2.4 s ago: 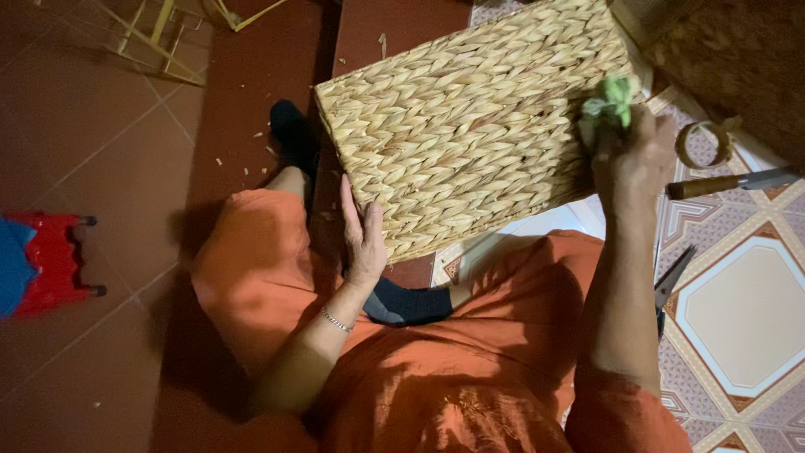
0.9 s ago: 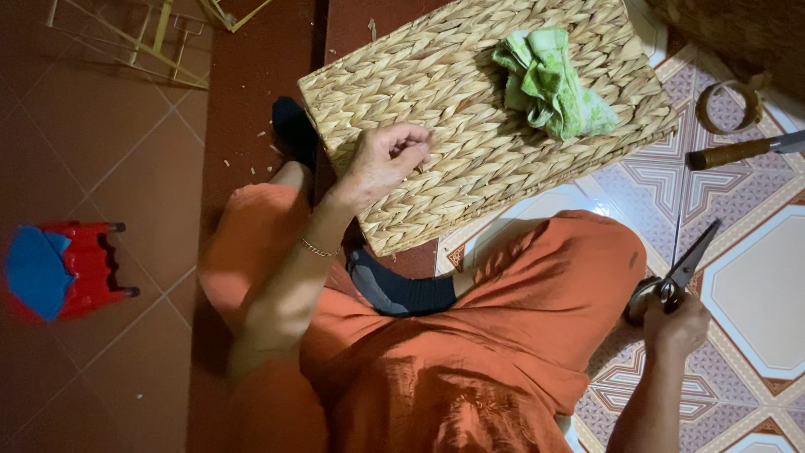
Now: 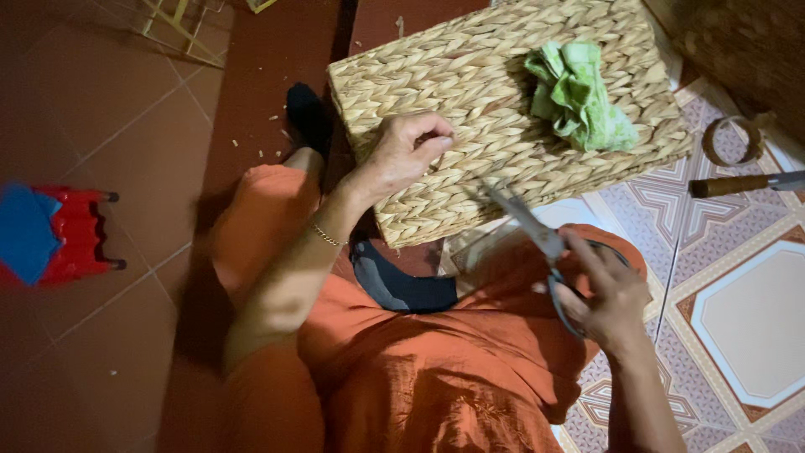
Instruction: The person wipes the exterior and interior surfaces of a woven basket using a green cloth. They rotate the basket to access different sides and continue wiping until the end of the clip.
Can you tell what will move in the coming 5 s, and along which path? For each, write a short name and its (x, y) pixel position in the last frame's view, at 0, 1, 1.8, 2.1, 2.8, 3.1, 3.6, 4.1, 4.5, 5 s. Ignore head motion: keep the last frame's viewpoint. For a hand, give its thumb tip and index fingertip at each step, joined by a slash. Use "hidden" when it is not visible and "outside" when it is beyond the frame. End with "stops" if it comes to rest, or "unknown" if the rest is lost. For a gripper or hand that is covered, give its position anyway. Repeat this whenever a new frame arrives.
woven rectangular basket: (506, 116) (506, 116) (491, 116) (501, 111) (494, 110) (497, 111) (475, 120) (490, 114) (475, 115) (487, 112)
green cloth: (576, 96) (576, 96) (576, 96) (576, 96) (541, 76) (373, 159) (618, 76) (355, 168) (630, 42) (564, 50)
black-handled scissors: (543, 244) (486, 214) (676, 259) (675, 260) (671, 236) stops
left hand: (450, 139)/(452, 138) (457, 136)/(458, 139) (420, 156)/(420, 122) (433, 169)/(421, 122) (391, 177)/(350, 136) (384, 183)/(350, 155) (385, 183)/(349, 150) (380, 191)/(351, 163) (380, 180)/(346, 146) (383, 178)/(351, 146)
right hand: (554, 280)/(574, 234) (500, 245)/(498, 193) (662, 276)/(683, 276) (656, 275)/(671, 276) (529, 122)/(561, 70) (407, 180)/(391, 150) (619, 119)/(640, 72) (397, 199)/(382, 163) (644, 69)/(668, 16) (534, 95)/(570, 49)

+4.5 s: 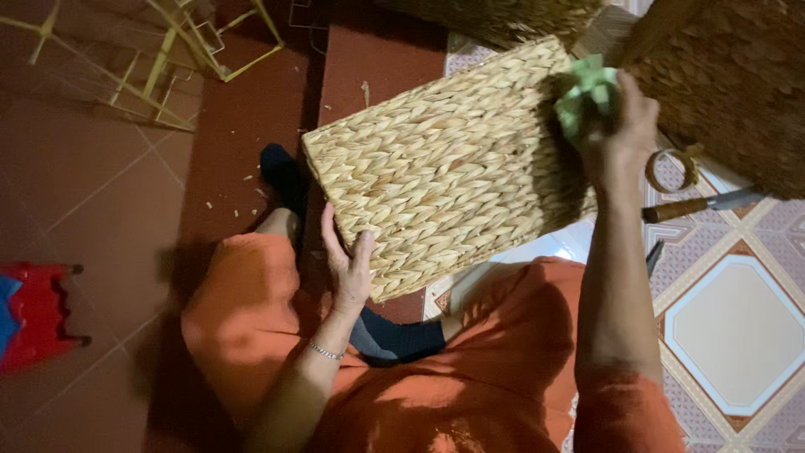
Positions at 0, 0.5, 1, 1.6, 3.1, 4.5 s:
woven rectangular basket: (453, 166) (462, 163) (469, 161) (454, 161) (470, 154) (501, 158)
green cloth: (587, 98) (530, 105) (400, 114) (594, 55) (625, 184) (570, 142)
left hand: (366, 233)/(330, 202) (369, 231)/(335, 201) (374, 231)/(341, 202) (370, 228)/(333, 200) (331, 105)/(316, 102) (402, 253)/(362, 215)
right hand: (603, 121)/(618, 77) (507, 145)/(535, 104) (425, 151)/(414, 143) (576, 73)/(592, 46) (648, 170)/(638, 170) (581, 171)/(587, 151)

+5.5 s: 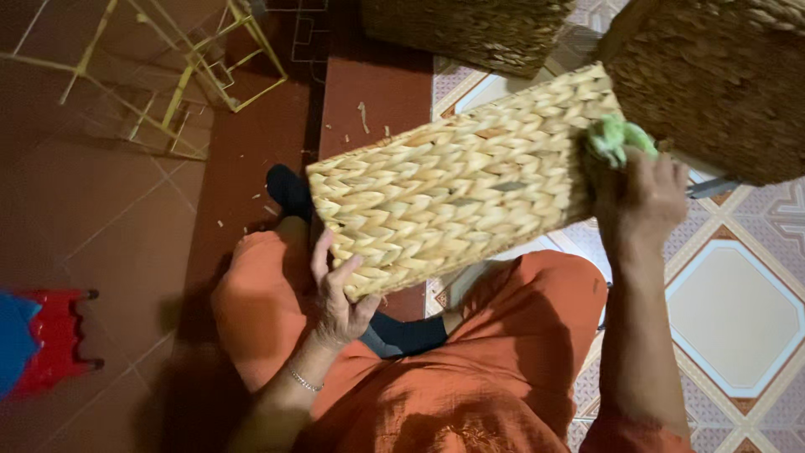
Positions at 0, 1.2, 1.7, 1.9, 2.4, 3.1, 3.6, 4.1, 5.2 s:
woven rectangular basket: (465, 182) (513, 210) (504, 204) (506, 197) (497, 192) (501, 185) (492, 184) (497, 177) (521, 164)
green cloth: (616, 141) (406, 221) (623, 162) (419, 235) (624, 181) (370, 288) (688, 166) (432, 270) (682, 189)
left hand: (376, 285)/(353, 255) (369, 193)/(366, 203) (364, 179)/(363, 192) (361, 172)/(360, 188) (357, 162)/(352, 184) (351, 153)/(343, 181) (355, 148)/(353, 169) (351, 139)/(350, 158) (370, 157)/(365, 168)
right hand: (607, 166)/(616, 158) (445, 250)/(442, 231) (596, 201)/(610, 174) (444, 275)/(441, 233) (600, 206)/(615, 191) (397, 311)/(388, 294) (662, 187)/(685, 172) (445, 281)/(447, 270) (696, 193)/(688, 176)

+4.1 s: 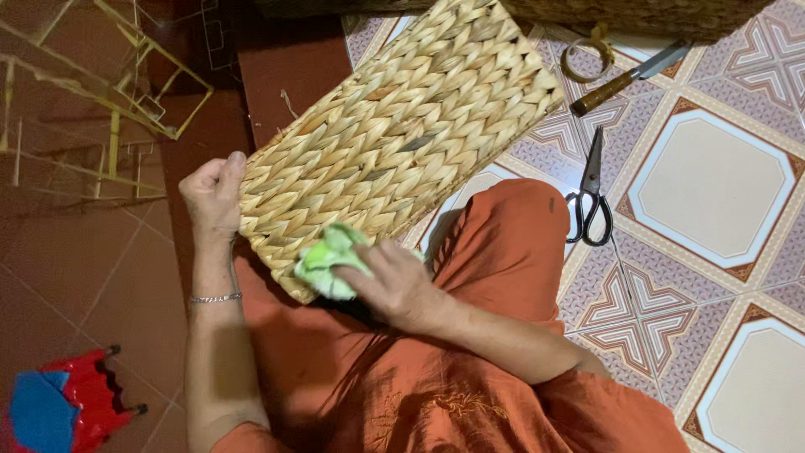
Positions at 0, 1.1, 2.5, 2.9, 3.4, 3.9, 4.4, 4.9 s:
woven rectangular basket: (400, 145) (398, 129) (402, 138) (406, 142) (392, 153) (371, 160) (369, 154) (362, 156)
green cloth: (332, 262) (574, 97) (574, 139) (577, 140) (572, 143) (510, 134) (367, 257) (465, 130)
left hand: (236, 158)/(246, 175) (243, 172)/(248, 183) (350, 254)/(331, 266) (291, 181)/(240, 167) (272, 211)/(230, 173) (269, 233)/(221, 206) (255, 221)/(194, 195) (241, 216)/(209, 193)
right hand: (352, 268)/(344, 257) (584, 98)/(578, 82) (579, 142)/(584, 131) (561, 141)/(578, 130) (560, 141)/(571, 121) (516, 170)/(516, 145) (390, 271)/(371, 245) (447, 151)/(452, 130)

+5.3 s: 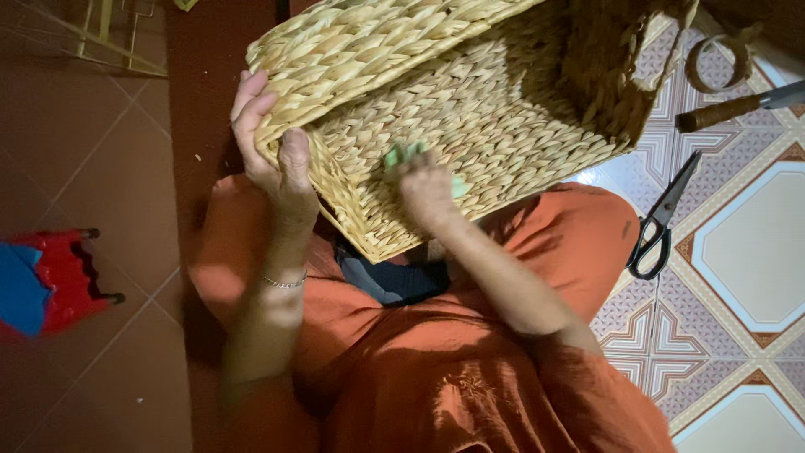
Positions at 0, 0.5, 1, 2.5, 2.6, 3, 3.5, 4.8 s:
woven rectangular basket: (463, 107) (439, 115) (445, 112) (448, 108) (448, 107) (446, 102) (449, 102) (458, 104)
green cloth: (418, 166) (549, 79) (447, 142) (440, 121) (519, 88) (495, 120) (414, 134) (474, 68)
left hand: (294, 130)/(273, 96) (263, 134)/(268, 95) (253, 138)/(260, 94) (264, 139)/(264, 100) (266, 138)/(266, 97) (269, 135)/(270, 99) (265, 139)/(262, 99) (289, 132)/(254, 98)
right hand: (418, 181)/(403, 159) (532, 119)/(546, 88) (455, 152)/(435, 130) (447, 144)/(452, 127) (513, 127)/(524, 93) (487, 130)/(478, 106) (423, 155)/(419, 144) (493, 74)/(482, 70)

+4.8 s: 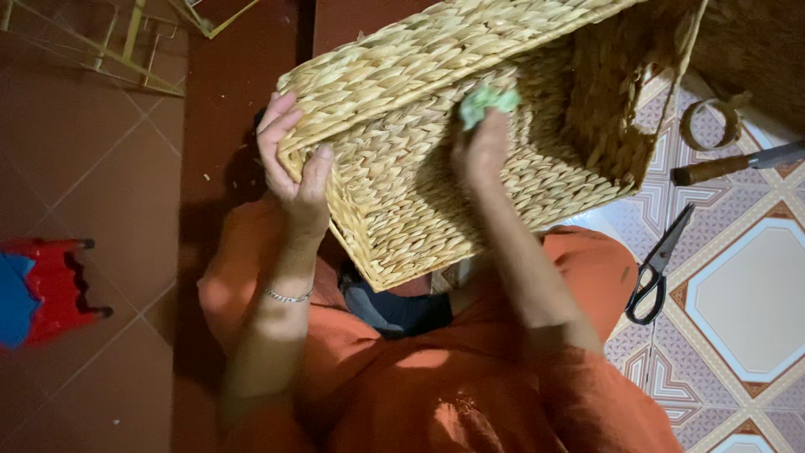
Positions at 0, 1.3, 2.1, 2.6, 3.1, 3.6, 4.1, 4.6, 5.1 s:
green cloth: (487, 104) (503, 118) (377, 137) (482, 91) (473, 83) (451, 122) (458, 120) (613, 71) (567, 113)
left hand: (325, 147)/(299, 115) (325, 154)/(299, 117) (321, 153)/(299, 122) (319, 151)/(300, 118) (318, 149)/(302, 117) (303, 158)/(303, 123) (295, 153)/(313, 132) (334, 158)/(315, 130) (337, 154)/(315, 130)
right hand: (504, 111)/(493, 107) (505, 136)/(513, 113) (392, 137)/(381, 117) (487, 109)/(485, 87) (467, 93)/(462, 98) (456, 139)/(456, 131) (491, 83)/(478, 84) (551, 105)/(527, 75) (538, 137)/(539, 128)

